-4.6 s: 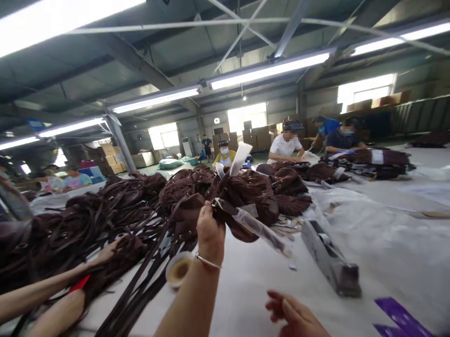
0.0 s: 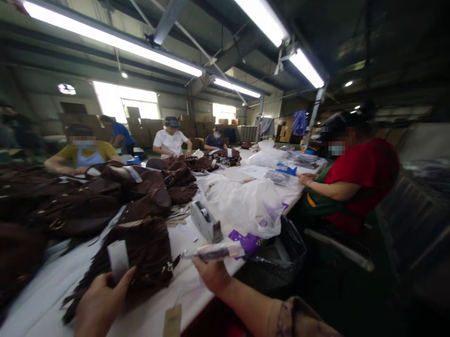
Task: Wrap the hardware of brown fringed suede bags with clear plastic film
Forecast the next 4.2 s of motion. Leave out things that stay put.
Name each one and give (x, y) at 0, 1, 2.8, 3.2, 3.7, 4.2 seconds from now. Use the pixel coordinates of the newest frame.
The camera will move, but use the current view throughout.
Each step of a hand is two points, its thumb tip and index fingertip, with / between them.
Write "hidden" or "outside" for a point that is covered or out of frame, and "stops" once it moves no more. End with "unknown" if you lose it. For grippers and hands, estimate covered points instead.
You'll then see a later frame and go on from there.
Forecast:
brown fringed suede bag: (130, 262) (136, 250) (126, 259) (129, 259) (133, 260) (131, 264)
right hand: (193, 261)/(192, 257) (210, 230)/(207, 236) (189, 204)/(189, 208) (187, 202)/(188, 208) (197, 198)/(198, 204) (180, 264)/(177, 255)

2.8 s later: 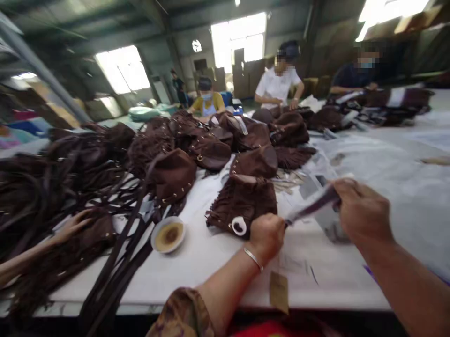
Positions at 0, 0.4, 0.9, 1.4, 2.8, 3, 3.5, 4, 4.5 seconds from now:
brown fringed suede bag: (244, 206) (247, 208) (250, 210) (245, 209) (244, 207) (244, 207) (247, 214) (247, 222) (249, 225)
left hand: (286, 226)/(286, 233) (280, 229)/(284, 230) (287, 244)/(287, 233) (280, 235)/(281, 239) (276, 238)/(278, 242) (274, 242)/(276, 243) (285, 238)/(282, 229) (321, 264)/(317, 256) (317, 328)/(312, 326)
right hand: (335, 180)/(328, 184) (335, 176)/(328, 185) (350, 174)/(345, 184) (294, 241)/(291, 229) (284, 246)/(284, 251) (287, 224)/(288, 229) (292, 232)/(299, 243) (313, 266)/(306, 255) outside

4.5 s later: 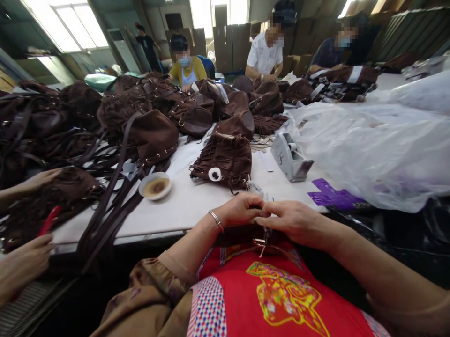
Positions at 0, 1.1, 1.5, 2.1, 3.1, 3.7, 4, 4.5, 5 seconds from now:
left hand: (267, 215)/(265, 217) (271, 146)/(272, 147) (268, 225)/(263, 211) (226, 204)/(226, 198) (235, 209)/(238, 212) (246, 201)/(239, 215) (240, 207)/(238, 208) (232, 202)/(234, 198) (233, 200)/(236, 203)
right hand: (270, 228)/(260, 227) (285, 213)/(275, 217) (267, 214)/(263, 217) (251, 205)/(253, 209) (250, 213)/(249, 207) (248, 208)/(253, 214) (253, 201)/(245, 198) (246, 202)/(247, 205) (247, 201)/(243, 205)

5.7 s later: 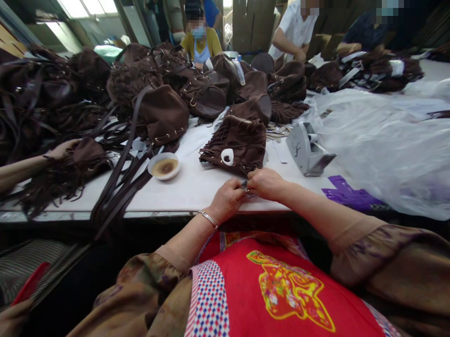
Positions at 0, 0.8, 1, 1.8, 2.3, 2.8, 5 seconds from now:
brown fringed suede bag: (236, 145) (235, 147) (236, 147) (238, 143) (232, 145) (233, 143) (233, 156)
right hand: (250, 189)/(253, 190) (263, 192)/(248, 188) (256, 192)/(251, 193) (228, 194)/(218, 173) (223, 194)/(214, 170) (225, 191)/(219, 160) (275, 153)/(274, 155)

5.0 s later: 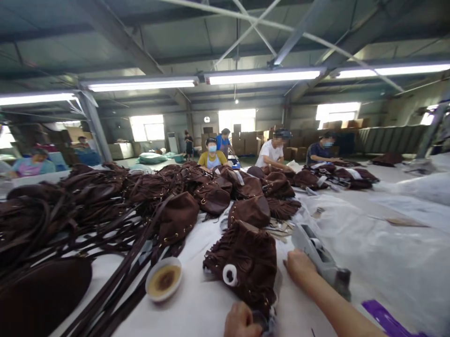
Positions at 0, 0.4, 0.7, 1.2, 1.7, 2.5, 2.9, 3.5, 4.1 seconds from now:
small cardboard strip: hidden hidden hidden (295, 272) (297, 267) (295, 301) (295, 301) (301, 316) (309, 335)
small cardboard strip: hidden hidden hidden hidden hidden (299, 242) (301, 268) stops
left hand: (259, 330)/(257, 330) outside (268, 336)/outside outside/(269, 336) (269, 336)/(268, 334) (269, 336)/(268, 336) outside/(269, 335) outside/(270, 336) outside
right hand: (289, 260)/(288, 262) (301, 268)/(295, 269) (311, 284)/(309, 289) (304, 280)/(307, 284) (304, 274)/(306, 278) (305, 254)/(303, 258) (295, 280)/(287, 278) (301, 312)/(292, 306) outside

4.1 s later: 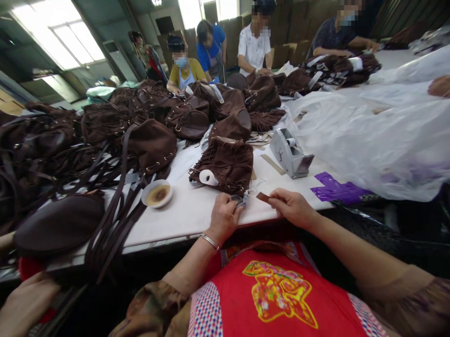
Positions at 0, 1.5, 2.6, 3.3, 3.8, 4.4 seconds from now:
small cardboard strip: (264, 198) (243, 218) (240, 213) (226, 210) stops
left hand: (242, 207)/(240, 210) (240, 204)/(237, 202) (236, 203)/(236, 209) (234, 213)/(237, 215) (236, 208)/(234, 219) (238, 210)/(234, 221)
right hand: (271, 201)/(270, 204) (241, 198)/(241, 197) (246, 221)/(240, 200) (234, 202)/(232, 204) (233, 199)/(235, 203) (237, 204)/(239, 209)

